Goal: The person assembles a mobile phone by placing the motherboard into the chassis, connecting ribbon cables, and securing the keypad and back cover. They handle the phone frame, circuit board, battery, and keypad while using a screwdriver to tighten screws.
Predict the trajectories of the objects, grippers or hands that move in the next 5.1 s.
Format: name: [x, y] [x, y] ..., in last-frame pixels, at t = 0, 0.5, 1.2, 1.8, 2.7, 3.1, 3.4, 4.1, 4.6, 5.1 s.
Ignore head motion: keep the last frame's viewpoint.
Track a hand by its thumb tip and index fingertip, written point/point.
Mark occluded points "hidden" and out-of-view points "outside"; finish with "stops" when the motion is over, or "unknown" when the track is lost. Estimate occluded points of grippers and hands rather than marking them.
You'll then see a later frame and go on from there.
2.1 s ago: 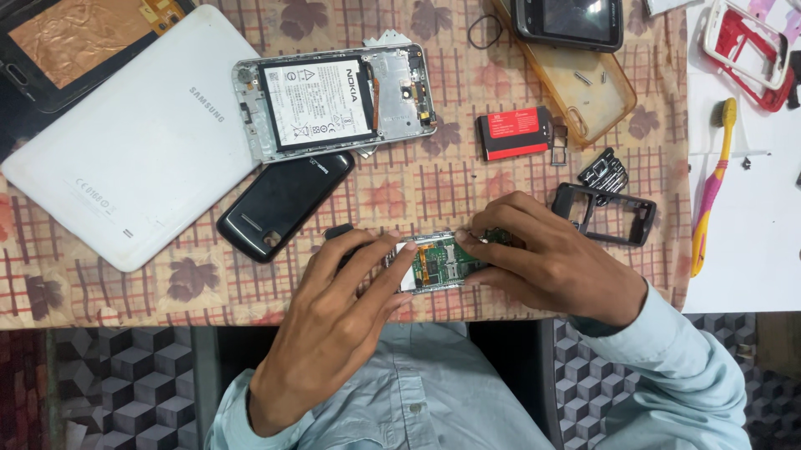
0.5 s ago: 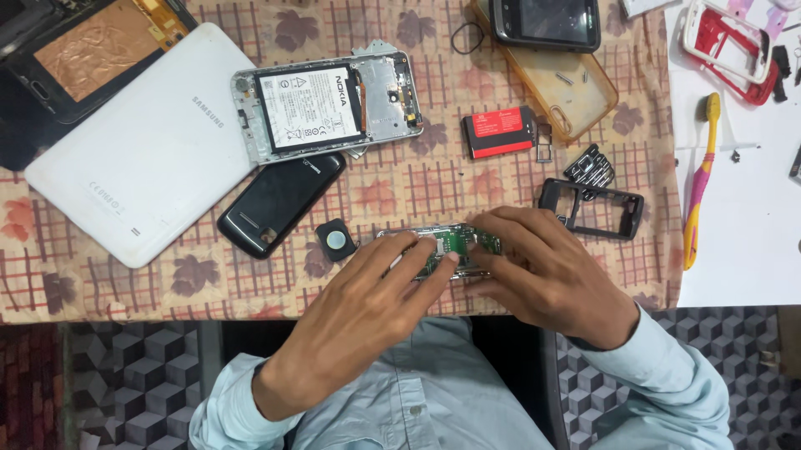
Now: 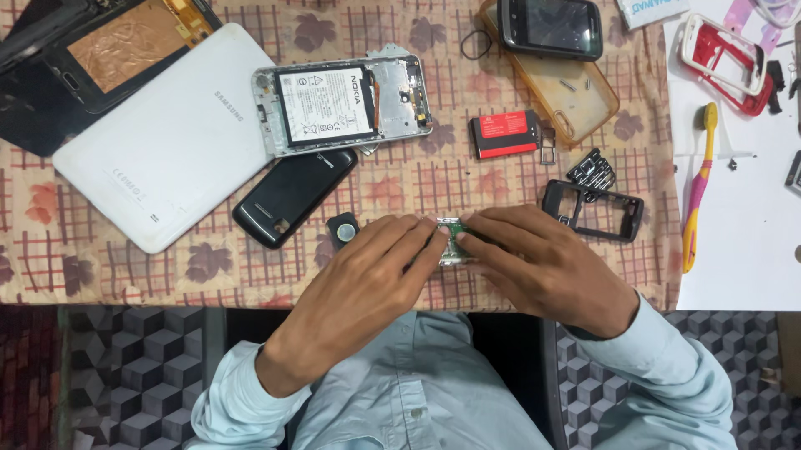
open phone chassis with green circuit board: [453, 241] [470, 232] [460, 230] [451, 252] [457, 246] [461, 247] [459, 247] [453, 244] [459, 251] [440, 253]
black phone housing frame: [593, 210] [593, 210] [593, 210] [593, 210] [593, 210] [587, 204] [629, 211] [487, 264] [517, 260] [491, 261]
left hand: [408, 267]/[434, 227] [446, 229]/[454, 208] [420, 248]/[427, 231] [437, 284]/[439, 273] [422, 286]/[441, 257] [428, 286]/[447, 258] [422, 285]/[446, 258] [432, 286]/[437, 254] [419, 296]/[430, 264] [418, 297]/[438, 267]
right hand: [480, 268]/[465, 236] [474, 232]/[484, 222] [472, 247]/[473, 225] [462, 282]/[468, 256] [495, 281]/[501, 234] [583, 238]/[584, 188] [605, 239]/[638, 186] [490, 284]/[493, 250] [499, 279]/[503, 283] [484, 285]/[506, 253]

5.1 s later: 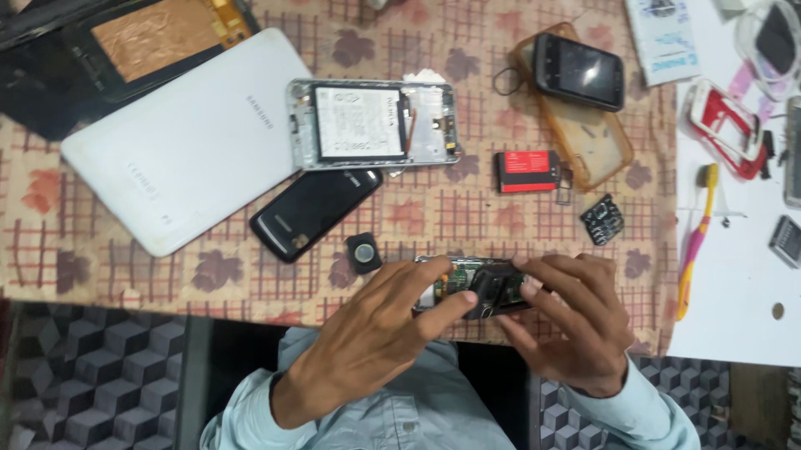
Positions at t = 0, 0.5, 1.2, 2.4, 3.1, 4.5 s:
black phone housing frame: [511, 290] [477, 288] [514, 297] [568, 342] [566, 341] [517, 319]
left hand: [433, 319]/[466, 295] [427, 337]/[437, 284] [412, 313]/[436, 272] [420, 344]/[427, 293] [421, 348]/[428, 298] [418, 323]/[437, 283]
right hand: [497, 311]/[529, 285] [477, 323]/[482, 272] [500, 330]/[524, 269] [569, 376]/[587, 305] [573, 378]/[583, 306] [516, 353]/[534, 293]

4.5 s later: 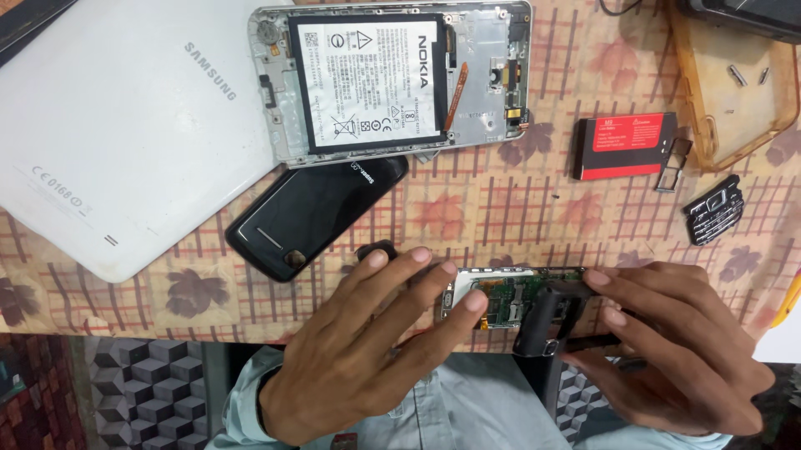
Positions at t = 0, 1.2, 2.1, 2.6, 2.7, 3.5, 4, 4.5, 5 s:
open phone chassis with green circuit board: [513, 297] [502, 303] [512, 295] [512, 297] [519, 297] [530, 295] [525, 297] [519, 294] [513, 294]
black phone housing frame: [573, 321] [512, 307] [552, 300] [565, 300] [578, 298] [731, 217] [730, 230] stops
left hand: [442, 331]/[474, 294] [466, 350]/[464, 277] [469, 345]/[472, 337] [465, 331]/[466, 313] [457, 344]/[454, 320] [481, 328]/[483, 310] [482, 328]/[489, 305] [488, 342]/[489, 322] [484, 335]/[480, 315]
right hand: [560, 353]/[608, 302] [503, 341]/[516, 291] [543, 333]/[583, 275] [557, 337]/[599, 285] [563, 331]/[617, 286] [709, 250]/[766, 228] [546, 316]/[568, 299] [547, 313]/[561, 303] [552, 312]/[560, 302]

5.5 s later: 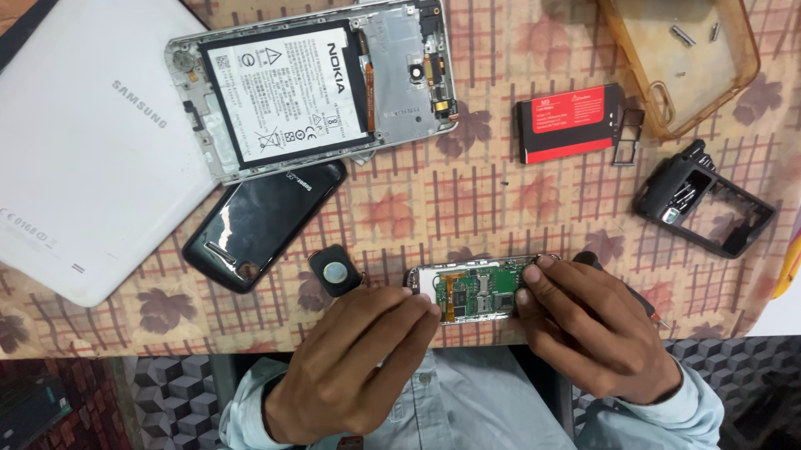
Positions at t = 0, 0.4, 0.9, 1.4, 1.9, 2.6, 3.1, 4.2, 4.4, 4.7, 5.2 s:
open phone chassis with green circuit board: [483, 290] [481, 288] [481, 287] [482, 287] [482, 285] [489, 283] [481, 284] [468, 280] [469, 281] [461, 283] [458, 287]
small black square speaker: [335, 271] [335, 271] [335, 271] [335, 271] [335, 271] [335, 271] [335, 271] [318, 281] [350, 328] [398, 305] [400, 307]
left hand: [425, 333]/[428, 307] [429, 336]/[429, 311] [425, 332]/[424, 313] [424, 344]/[422, 323] [453, 325]/[462, 302] [452, 321]/[473, 287] [446, 330]/[459, 302] [311, 313]/[342, 259] [356, 345]/[376, 305] [395, 332]/[430, 285] [384, 334]/[416, 290]
right hand: [525, 305]/[531, 298] [520, 301]/[525, 293] [520, 298]/[526, 293] [527, 296]/[529, 292] [525, 302]/[524, 295] [523, 315]/[530, 286] [519, 338]/[521, 299] [492, 316]/[472, 292] [490, 316]/[471, 291] stops

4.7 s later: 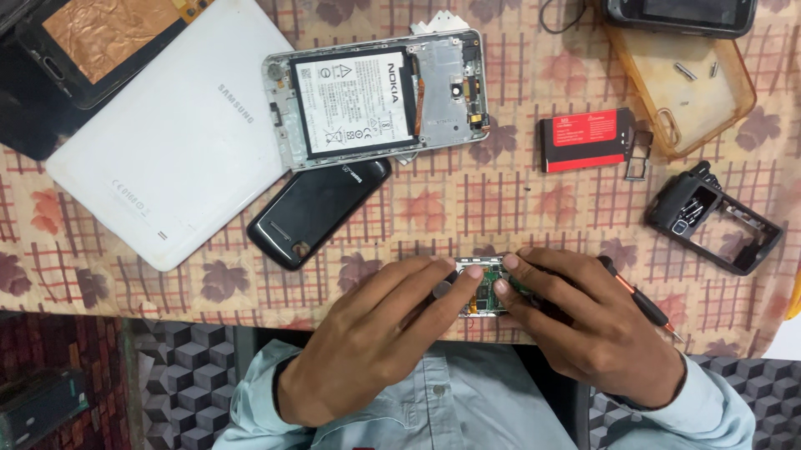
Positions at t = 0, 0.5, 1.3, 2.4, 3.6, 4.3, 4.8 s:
open phone chassis with green circuit board: [493, 288] [491, 287] [502, 284] [529, 277] [516, 276] stops
black phone housing frame: [715, 222] [715, 222] [715, 222] [720, 208] [506, 318] [493, 318] [530, 319]
small black square speaker: [442, 289] [444, 289] [447, 289] [466, 282] hidden hidden hidden
left hand: [436, 315]/[472, 269] [425, 318]/[459, 275] [444, 316]/[443, 264] [465, 311]/[470, 268] [446, 328]/[440, 245] [463, 344]/[466, 270] [476, 365]/[502, 363]
right hand: [516, 313]/[504, 285] [517, 311]/[506, 282] [528, 325]/[538, 279] [712, 254]/[747, 181] [507, 336]/[517, 300] [522, 328]/[510, 314] [525, 355]/[520, 345]

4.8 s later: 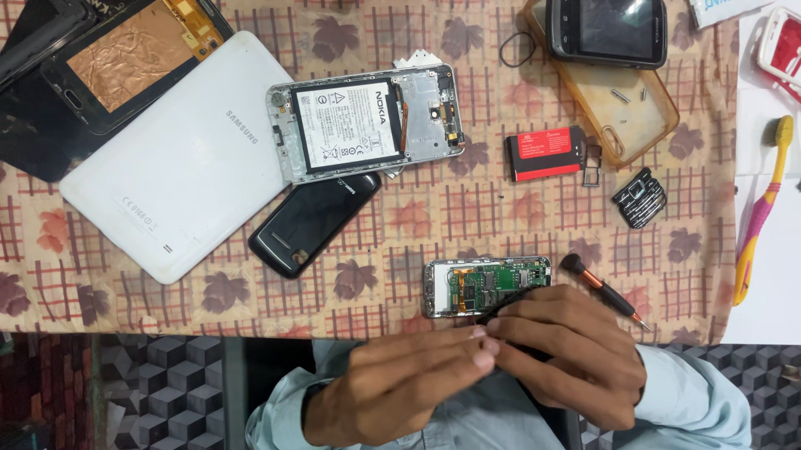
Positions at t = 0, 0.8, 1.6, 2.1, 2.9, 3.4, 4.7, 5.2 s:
black phone housing frame: [501, 312] [511, 338] [495, 325] [498, 340] [497, 348] [509, 359] [485, 351] [480, 312]
left hand: [458, 360]/[478, 347] [477, 389]/[493, 404] [469, 385]/[481, 396] [469, 404]/[489, 415] [455, 364]/[475, 399] [460, 365]/[471, 404] [437, 357]/[412, 353] [458, 315]/[445, 283]
right hand: [500, 346]/[494, 334] [524, 390]/[522, 375] [517, 408]/[524, 398] [513, 406]/[503, 405] [534, 421]/[514, 414] [533, 430]/[517, 414] [486, 312]/[469, 364] [463, 322]/[480, 316]

